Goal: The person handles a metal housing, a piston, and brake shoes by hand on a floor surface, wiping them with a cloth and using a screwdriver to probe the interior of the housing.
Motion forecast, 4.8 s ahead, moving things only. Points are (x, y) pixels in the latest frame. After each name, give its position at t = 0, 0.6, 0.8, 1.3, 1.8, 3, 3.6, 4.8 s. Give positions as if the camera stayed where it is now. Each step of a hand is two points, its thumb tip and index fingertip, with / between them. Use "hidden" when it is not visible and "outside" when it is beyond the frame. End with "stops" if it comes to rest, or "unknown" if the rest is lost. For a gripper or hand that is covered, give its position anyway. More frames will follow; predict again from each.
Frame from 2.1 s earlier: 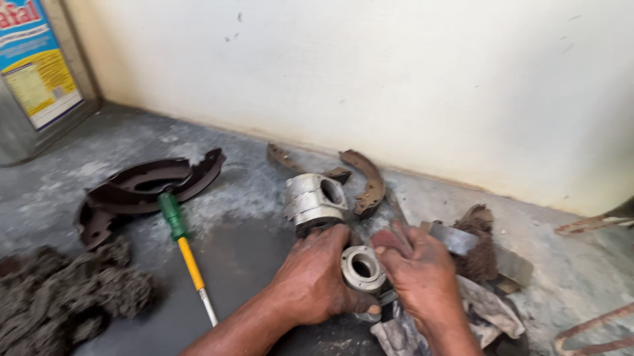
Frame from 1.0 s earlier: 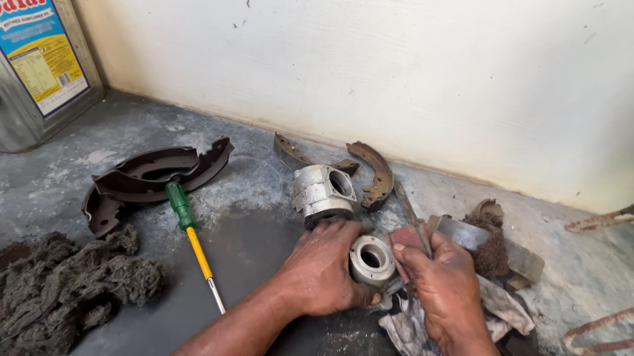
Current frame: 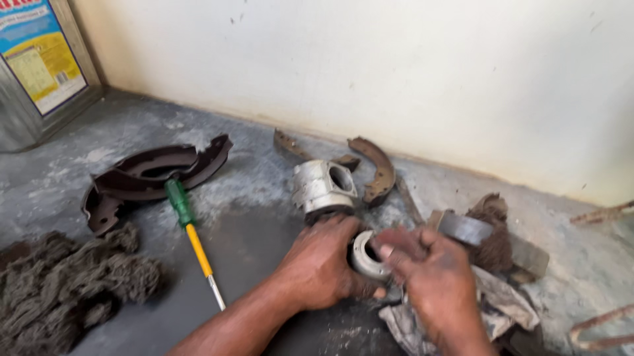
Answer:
folded reddish sandpaper: (398, 241) (395, 241) (398, 243) (411, 234) (409, 238) (416, 233) (405, 234) (410, 232)
left hand: (381, 298)/(363, 238) (380, 297)/(360, 236) (384, 299)/(363, 235) (376, 296)/(369, 235) (378, 291)/(358, 233) (378, 286)/(362, 227) (381, 289)/(349, 235) (379, 286)/(360, 226)
right hand: (380, 245)/(383, 240) (379, 244)/(382, 239) (391, 261)/(395, 258) (399, 239)/(402, 233) (395, 245)/(404, 248) (409, 246)/(418, 225) (398, 247)/(405, 250) (398, 241)/(398, 235)

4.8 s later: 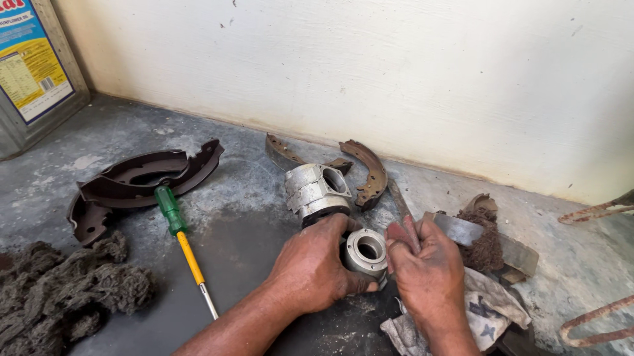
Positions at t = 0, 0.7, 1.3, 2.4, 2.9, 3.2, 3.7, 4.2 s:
left hand: (373, 291)/(353, 230) (373, 292)/(346, 235) (371, 291)/(342, 234) (373, 290)/(350, 233) (375, 296)/(342, 237) (368, 294)/(361, 222) (376, 300)/(353, 239) (373, 297)/(340, 237)
right hand: (391, 245)/(391, 239) (390, 242)/(398, 255) (390, 236)/(399, 244) (393, 247)/(396, 260) (390, 238)/(397, 245) (390, 241)/(392, 243) (394, 244)/(404, 252) (391, 244)/(395, 243)

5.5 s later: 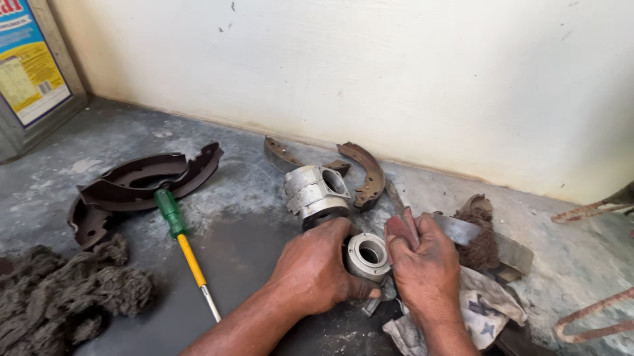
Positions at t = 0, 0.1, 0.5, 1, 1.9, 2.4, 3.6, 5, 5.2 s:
round metal housing with ring-shaped top: (368, 261) (370, 260) (366, 259) (368, 256) (368, 251) (381, 259) (358, 239) (371, 258) (370, 256)
folded reddish sandpaper: (402, 228) (404, 227) (385, 263) (379, 283) (357, 258) (377, 276) (351, 260) (399, 270) (393, 271)
left hand: (375, 301)/(352, 241) (376, 296)/(353, 236) (370, 300)/(358, 237) (357, 286)/(358, 231) (359, 284)/(362, 240) (374, 293)/(368, 235) (359, 276)/(355, 210) (380, 293)/(358, 226) (381, 293)/(358, 224)
right hand: (390, 237)/(398, 239) (393, 232)/(395, 227) (395, 277)/(381, 261) (388, 290)/(372, 266) (379, 274)/(368, 256) (393, 292)/(379, 263) (375, 272)/(362, 249) (409, 270)/(383, 262) (410, 276)/(386, 268)

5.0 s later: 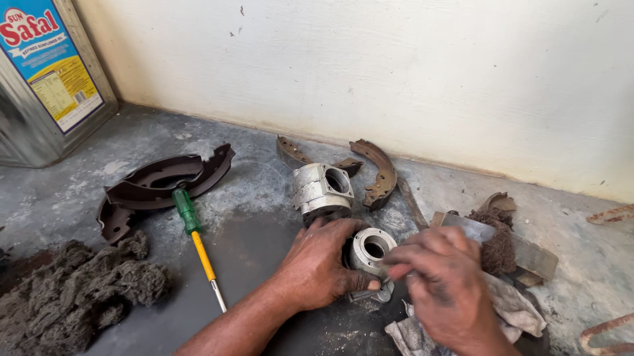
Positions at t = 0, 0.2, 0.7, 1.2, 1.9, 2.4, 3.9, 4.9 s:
folded reddish sandpaper: (398, 268) (392, 269) (392, 272) (384, 273) (421, 260) (397, 273) (408, 273) (432, 240)
left hand: (379, 290)/(361, 225) (380, 291)/(361, 224) (376, 295)/(361, 231) (373, 290)/(361, 224) (377, 305)/(356, 235) (376, 295)/(360, 233) (375, 295)/(364, 231) (384, 303)/(364, 220)
right hand: (409, 269)/(383, 260) (410, 275)/(385, 266) (403, 273)/(386, 265) (403, 278)/(378, 270) (416, 267)/(407, 258) (415, 278)/(389, 269) (414, 276)/(391, 270) (432, 247)/(428, 236)

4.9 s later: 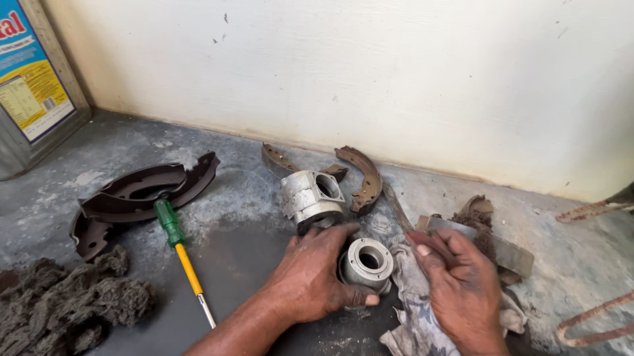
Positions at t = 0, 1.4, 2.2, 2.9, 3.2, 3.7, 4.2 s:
folded reddish sandpaper: (420, 241) (408, 264) (391, 271) (386, 264) (378, 261) (370, 255) (387, 267)
left hand: (376, 306)/(354, 224) (373, 306)/(358, 243) (375, 306)/(358, 238) (364, 300)/(350, 241) (368, 304)/(354, 241) stops
right hand: (421, 248)/(416, 238) (396, 268)/(397, 270) (377, 275)/(378, 278) (379, 268)/(377, 270) (373, 273)/(370, 273) (368, 264)/(365, 258) (375, 270)/(371, 262)

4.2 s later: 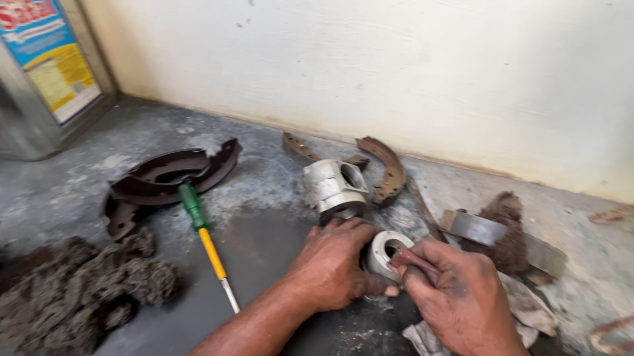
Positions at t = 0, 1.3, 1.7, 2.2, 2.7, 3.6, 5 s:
round metal housing with ring-shaped top: (387, 258) (390, 257) (388, 262) (394, 267) (388, 270) (396, 273) (393, 280)
folded reddish sandpaper: (412, 262) (428, 240) (425, 241) (435, 248) (413, 235) (430, 245) (418, 242)
left hand: (390, 298)/(380, 238) (393, 295)/(379, 237) (398, 309)/(378, 229) (393, 300)/(389, 237) (398, 311)/(386, 233) (395, 310)/(394, 236) (394, 317)/(394, 243)
right hand: (400, 265)/(395, 256) (416, 241)/(421, 243) (413, 244)/(410, 244) (427, 252)/(420, 252) (402, 241)/(404, 243) (426, 257)/(421, 260) (404, 244)/(398, 240)

